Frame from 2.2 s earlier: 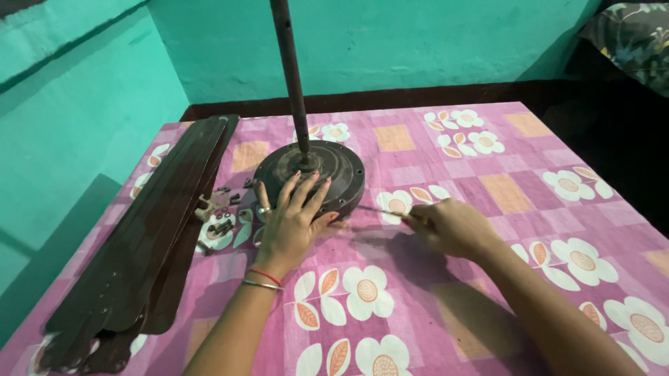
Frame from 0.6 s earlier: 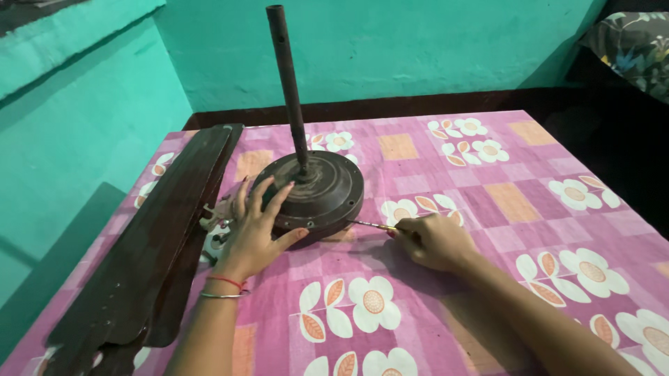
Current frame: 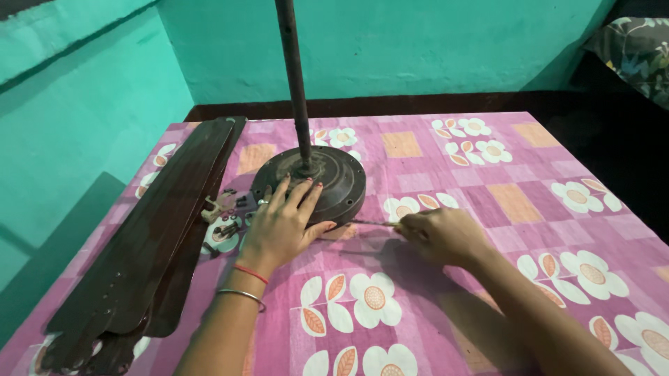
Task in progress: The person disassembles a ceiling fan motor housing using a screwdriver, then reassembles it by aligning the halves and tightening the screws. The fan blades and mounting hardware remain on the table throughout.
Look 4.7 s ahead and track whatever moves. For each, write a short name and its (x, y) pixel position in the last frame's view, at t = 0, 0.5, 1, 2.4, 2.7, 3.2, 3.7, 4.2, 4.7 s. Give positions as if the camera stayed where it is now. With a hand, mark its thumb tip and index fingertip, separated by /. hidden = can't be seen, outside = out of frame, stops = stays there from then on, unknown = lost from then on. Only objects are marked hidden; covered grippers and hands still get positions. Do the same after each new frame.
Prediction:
yellow-handled screwdriver: (395, 226) (415, 208) (402, 208) (408, 213) (408, 216) (398, 214) (395, 225) (398, 225) (396, 218)
left hand: (333, 226)/(315, 186) (332, 226)/(315, 186) (326, 226)/(313, 185) (331, 225)/(314, 187) (331, 226)/(316, 189) (342, 221)/(322, 184) (347, 222)/(325, 184) (337, 224)/(323, 187) (339, 224)/(325, 187)
right hand: (400, 230)/(407, 234) (414, 212)/(418, 213) (402, 213)/(409, 212) (412, 220)/(412, 220) (416, 223)/(412, 222) (401, 220)/(412, 225) (395, 231)/(404, 238) (399, 230)/(406, 235) (401, 226)/(409, 228)

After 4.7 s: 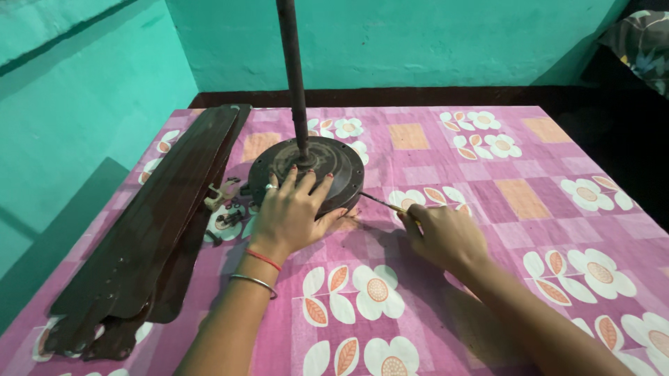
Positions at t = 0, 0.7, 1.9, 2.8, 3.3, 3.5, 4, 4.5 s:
yellow-handled screwdriver: (400, 211) (398, 210) (401, 205) (383, 222) (385, 217) (390, 222) (396, 202) (397, 202)
lower motor cover with silver ring: (347, 205) (341, 205) (343, 206) (327, 207) (339, 204) (341, 199) stops
left hand: (343, 215)/(329, 177) (345, 210)/(329, 174) (346, 211)/(326, 168) (340, 200)/(310, 160) (334, 204)/(317, 164) (333, 204)/(315, 165) (334, 202)/(316, 166) (341, 201)/(319, 166)
right hand: (405, 218)/(413, 221) (402, 216)/(407, 218) (404, 209)/(410, 218) (393, 240)/(397, 236) (388, 226)/(395, 216) (400, 232)/(400, 231) (401, 209)/(404, 213) (398, 208)/(403, 212)

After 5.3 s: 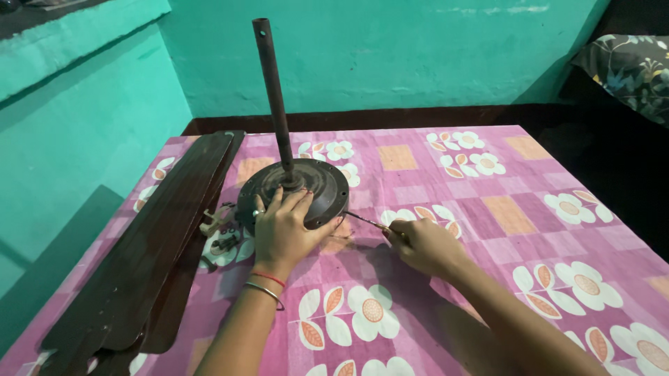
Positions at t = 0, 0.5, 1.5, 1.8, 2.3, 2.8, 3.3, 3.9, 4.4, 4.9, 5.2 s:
yellow-handled screwdriver: (388, 229) (404, 218) (387, 226) (387, 225) (389, 228) (386, 220) (390, 223) (373, 254) (355, 251) stops
upper motor housing with downrod and stator: (293, 188) (293, 188) (291, 187) (298, 189) (302, 191) (299, 188) (292, 187) (307, 190) (328, 185) (384, 192) (400, 203)
lower motor cover with silver ring: (323, 226) (326, 224) (331, 220) (291, 203) stops
left hand: (338, 222)/(309, 195) (339, 221)/(310, 196) (338, 224)/(309, 197) (287, 170)/(258, 159) (280, 124)/(303, 157) (279, 128)/(298, 158) (282, 123)/(297, 156) (302, 115)/(313, 153) (335, 119)/(338, 156) (359, 124)/(380, 160) (372, 133)/(392, 168)
right hand: (388, 234)/(392, 238) (406, 222)/(414, 230) (384, 229)/(383, 226) (387, 230)/(383, 226) (387, 231)/(383, 226) (391, 231)/(385, 217) (395, 231)/(392, 222) (374, 258)/(371, 250) (369, 249)/(390, 178) (427, 246)/(450, 164) (466, 214)/(450, 169)

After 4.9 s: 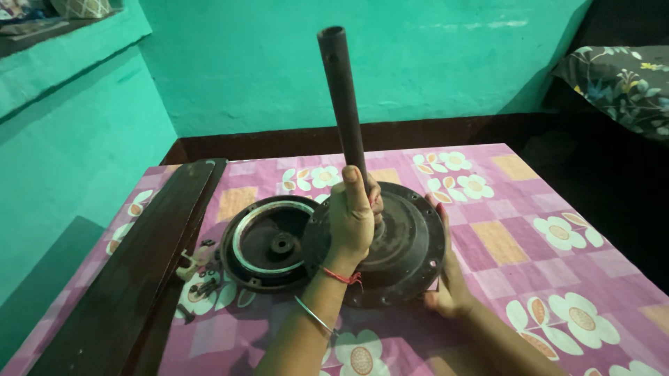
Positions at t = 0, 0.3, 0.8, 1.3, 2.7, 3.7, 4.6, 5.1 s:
upper motor housing with downrod and stator: (375, 238) (392, 247) (392, 257) (390, 262) (388, 259) (431, 204) (457, 192) (455, 193)
left hand: (346, 169)/(370, 202) (360, 175)/(384, 208) (382, 181)/(396, 219) (392, 185)/(400, 225) (418, 162)/(413, 207) (402, 145)/(399, 170) (416, 185)/(402, 171) (413, 204)/(383, 175)
right hand: (422, 299)/(444, 204) (463, 262)/(444, 206) (462, 249)/(420, 227) (442, 274)/(414, 241) (401, 310)/(401, 256) (482, 198)/(458, 209) (499, 202)/(495, 192) (506, 208)/(530, 194)

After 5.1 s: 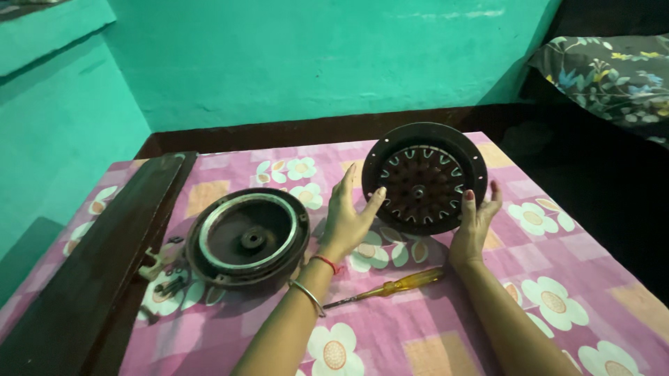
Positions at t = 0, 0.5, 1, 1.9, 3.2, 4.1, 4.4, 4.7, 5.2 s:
lower motor cover with silver ring: (249, 238) (257, 234) (252, 236) (256, 240) (293, 248) (301, 274) (282, 291) (280, 283) (296, 276)
left hand: (382, 193)/(352, 164) (247, 210)/(225, 194) (190, 239)/(182, 231) (190, 248)/(204, 252) (174, 237)/(234, 230) (188, 235)/(215, 208) (159, 241)/(188, 202) (178, 229)/(201, 206) (193, 229)/(254, 237)
right hand: (471, 194)/(495, 180) (381, 232)/(401, 190) (310, 269)/(319, 241) (274, 295)/(300, 259) (390, 205)/(365, 226) (391, 196)/(361, 223) (330, 233)/(310, 250) (334, 234)/(315, 247) (352, 223)/(335, 231)

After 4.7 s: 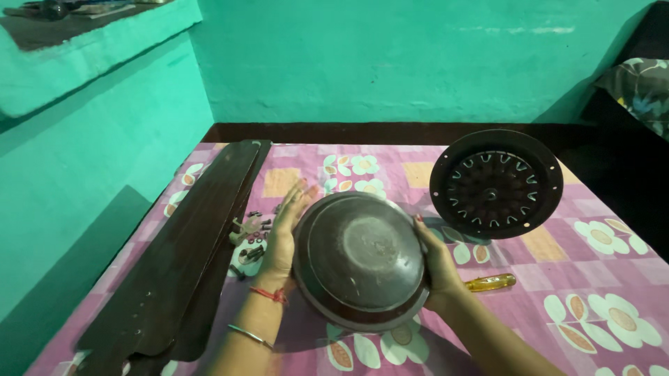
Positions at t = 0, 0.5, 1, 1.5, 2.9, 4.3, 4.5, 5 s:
lower motor cover with silver ring: (361, 260) (374, 257) (386, 247) (383, 235) (369, 251) (365, 243) stops
left hand: (292, 198)/(304, 183) (299, 201)/(343, 216) (315, 212)/(343, 211) (310, 210)/(333, 205) (297, 226)/(317, 222) (301, 219)/(307, 226) (301, 220)/(310, 224) (306, 227)/(317, 226)
right hand: (419, 220)/(396, 232) (437, 212)/(419, 219) (449, 203)/(429, 210) (452, 197)/(427, 199) (448, 202)/(415, 213) (428, 211)/(405, 220) (430, 214)/(407, 222) (439, 212)/(410, 214)

